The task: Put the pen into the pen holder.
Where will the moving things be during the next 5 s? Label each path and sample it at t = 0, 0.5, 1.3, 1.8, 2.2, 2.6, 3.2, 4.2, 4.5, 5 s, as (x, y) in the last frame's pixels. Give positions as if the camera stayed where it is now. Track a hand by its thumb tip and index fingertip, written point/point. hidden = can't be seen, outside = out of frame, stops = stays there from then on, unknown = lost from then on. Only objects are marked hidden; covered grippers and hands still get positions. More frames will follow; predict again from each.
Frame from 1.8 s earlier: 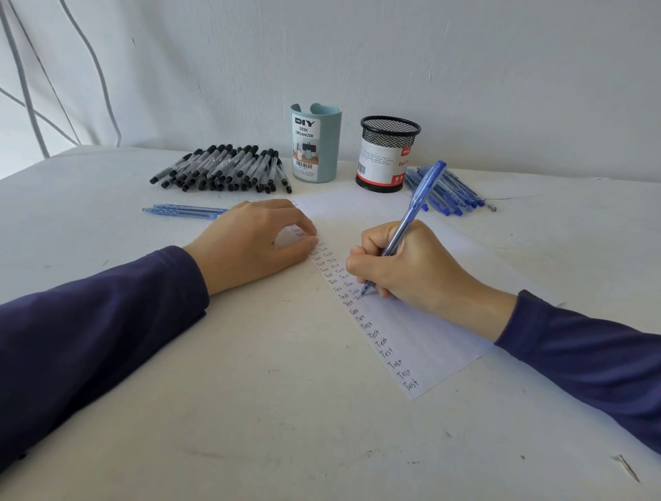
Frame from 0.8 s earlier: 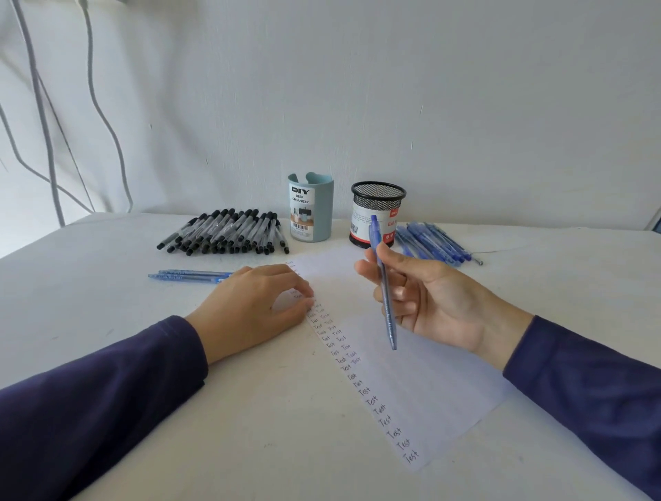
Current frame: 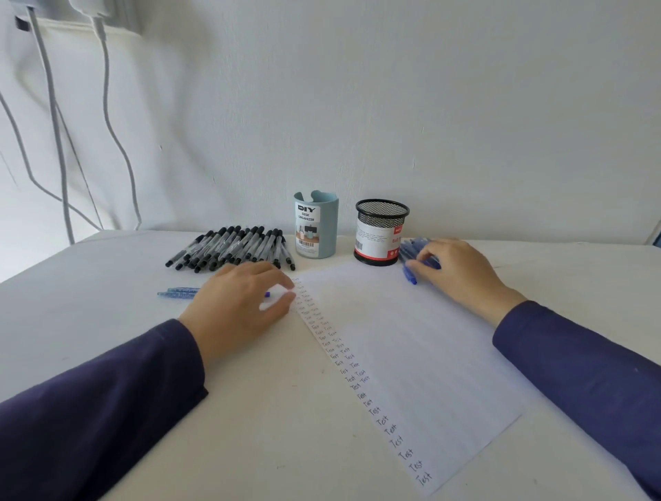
blue ballpoint pen: (190, 296) (220, 298) (323, 312) (404, 272) (458, 286) (443, 301) (418, 314) (405, 324) (407, 323) (409, 320)
left hand: (295, 292)/(294, 288) (229, 284)/(241, 284) (325, 308)/(333, 298) (321, 321)/(324, 301) (324, 336)/(339, 312) (329, 343)/(342, 314) stops
right hand: (413, 262)/(424, 271) (393, 282)/(402, 299) (375, 305)/(374, 311) (424, 243)/(427, 245) (452, 217)/(416, 237) (408, 247)/(370, 249) (347, 330)/(388, 342) (354, 346)/(387, 354) (357, 345)/(389, 353) (359, 344)/(392, 351)

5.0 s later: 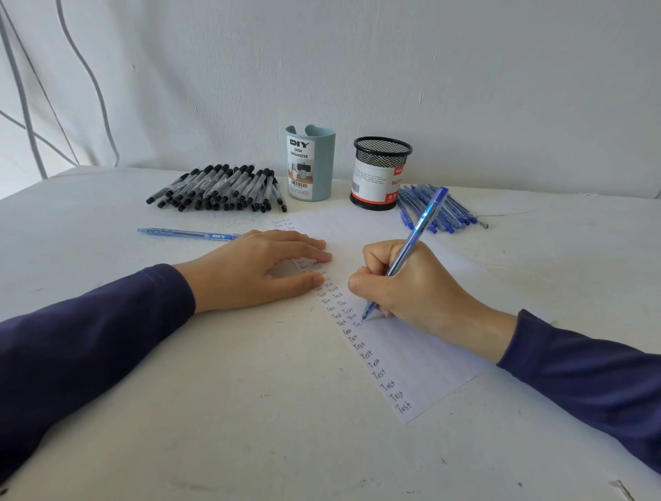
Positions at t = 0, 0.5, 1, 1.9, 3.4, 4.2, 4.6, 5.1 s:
blue ballpoint pen: (406, 253) (398, 254) (434, 194) (432, 203) hidden hidden hidden hidden
blue ballpoint pen: (190, 234) (190, 234) (190, 234) (190, 234) (440, 192) (426, 215) (416, 262) (406, 258)
left hand: (318, 280)/(334, 257) (318, 278)/(333, 258) (322, 276)/(335, 254) (299, 248)/(315, 224) (307, 263)/(316, 237) (309, 262)/(316, 236) (309, 264)/(311, 233) (311, 264)/(310, 234)
right hand: (352, 283)/(385, 289) (366, 213)/(352, 238) (437, 163)/(421, 165) (418, 205)/(413, 199) (436, 141)/(415, 136) (412, 185)/(369, 225) (349, 261)/(359, 299) (346, 287)/(383, 304)

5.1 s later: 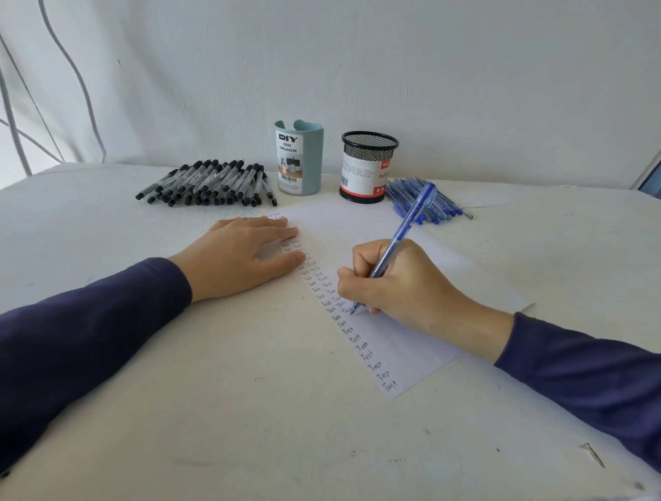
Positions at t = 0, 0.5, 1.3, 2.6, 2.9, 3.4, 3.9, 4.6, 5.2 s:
blue ballpoint pen: (393, 248) (392, 249) (398, 245) (409, 221) (427, 220) (450, 188) (470, 162) (435, 196) hidden
white sheet of paper with writing: (393, 291) (393, 291) (393, 291) (393, 291) (393, 291) (393, 292) (371, 294) (349, 289) (354, 282)
left hand: (302, 255)/(300, 228) (301, 254)/(300, 228) (302, 255)/(301, 229) (304, 259)/(299, 227) (304, 259)/(301, 226) (301, 249)/(317, 237) (297, 269)/(305, 240) (281, 263)/(301, 227) (313, 148)/(264, 115)
right hand: (336, 276)/(372, 291) (336, 281)/(371, 296) (343, 279)/(380, 291) (403, 202)/(382, 196) (409, 193)/(388, 186) (440, 167)/(426, 161) (464, 171)/(459, 161) (427, 195)/(419, 199) (438, 194)/(430, 189)

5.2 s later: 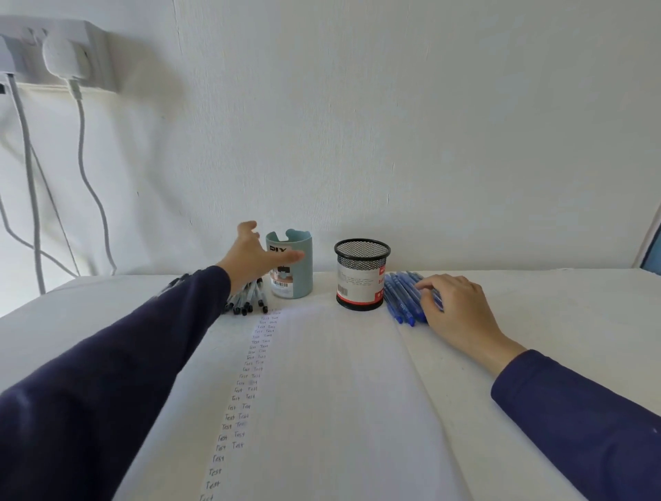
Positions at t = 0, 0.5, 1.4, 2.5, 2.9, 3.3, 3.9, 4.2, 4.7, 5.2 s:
teal plastic pen holder: (290, 265) (300, 268) (321, 311) stops
clear silver pen: hidden (444, 295) (446, 243) (339, 278) (339, 278) (339, 278) (339, 278) (339, 278) (339, 278) hidden
small bunch of blue pens: hidden hidden (426, 295) (449, 291) (447, 291) (449, 220) (340, 279) stops
blue ballpoint pen: hidden hidden hidden hidden hidden hidden hidden hidden (445, 295) (425, 253)
left hand: (300, 256)/(257, 227) (320, 266)/(286, 240) (336, 317)/(317, 275) stops
right hand: (426, 292)/(418, 286) (466, 285)/(454, 277) (432, 241)/(432, 244) (441, 286)/(453, 293) (445, 294)/(459, 298) (440, 214)/(433, 221) (376, 202)/(340, 234) (410, 300)/(395, 305) (420, 294)/(427, 297) (427, 256)/(440, 265)

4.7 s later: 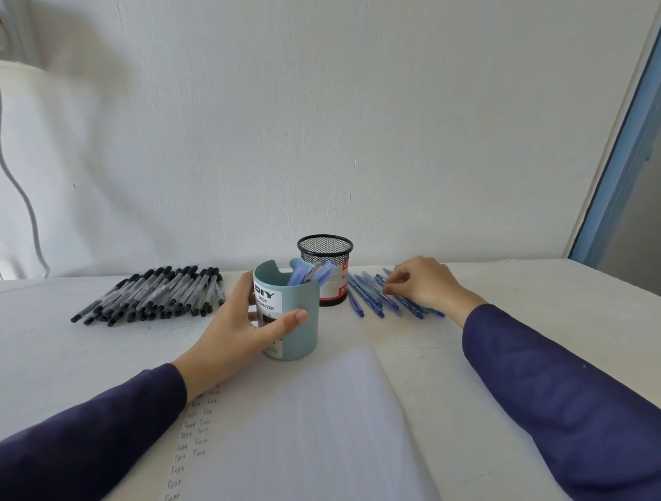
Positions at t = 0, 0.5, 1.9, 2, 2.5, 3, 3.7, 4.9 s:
blue ballpoint pen: (405, 288) (386, 249) hidden hidden hidden hidden hidden hidden
large bunch of blue pens: (386, 294) (386, 294) (401, 303) (402, 302) (402, 302) (428, 287) (347, 222) (400, 240)
left hand: (301, 315)/(284, 271) (301, 316)/(284, 273) (302, 316)/(286, 271) (301, 317)/(285, 272) (305, 331)/(276, 263) (304, 327)/(275, 262) (299, 349)/(278, 286) (297, 351)/(285, 295)
right hand: (382, 288)/(388, 291) (388, 251)/(400, 260) (372, 307)/(396, 295) (379, 309)/(404, 309) (398, 316)/(412, 306) (408, 283)/(404, 287) (349, 222)/(350, 222) (433, 298)/(467, 326)

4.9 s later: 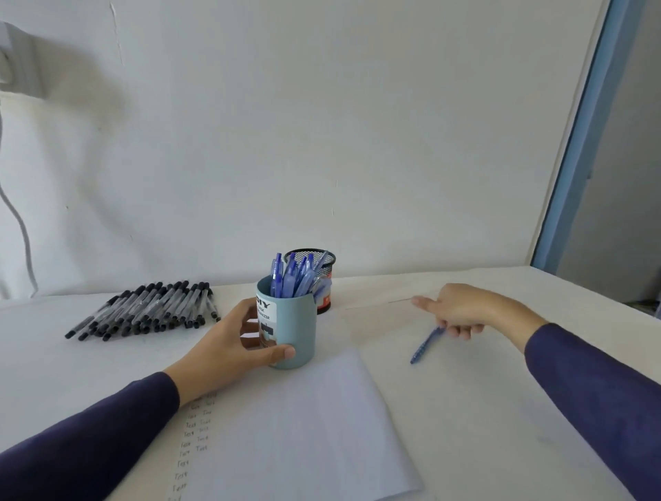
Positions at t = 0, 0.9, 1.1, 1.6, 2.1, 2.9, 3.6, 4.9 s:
teal plastic pen holder: (287, 323) (293, 321) (328, 309) (376, 289) (373, 290) (373, 283) (336, 289) (330, 286)
black mesh pen holder: (314, 279) (314, 279) (314, 279) (314, 279) (314, 279) (314, 279) (248, 303) (236, 308)
blue ballpoint pen: hidden hidden hidden (228, 325) (302, 252) (360, 250) hidden hidden
bunch of black pens: (123, 311) (123, 311) (123, 311) (123, 311) (123, 311) (123, 311) (123, 311) (109, 314)
left hand: (291, 355)/(277, 305) (311, 331)/(294, 288) (336, 325)/(313, 279) (217, 304)/(253, 307) (290, 263)/(300, 259) (334, 259)/(294, 229) (259, 304)/(237, 280) (136, 303)/(100, 302)
right hand: (411, 304)/(441, 328) (314, 244)/(319, 229) (327, 299)/(319, 271) (370, 274)/(377, 257) (376, 302)/(376, 275) (369, 293)/(382, 264) (328, 294)/(349, 262) (247, 329)/(264, 276)

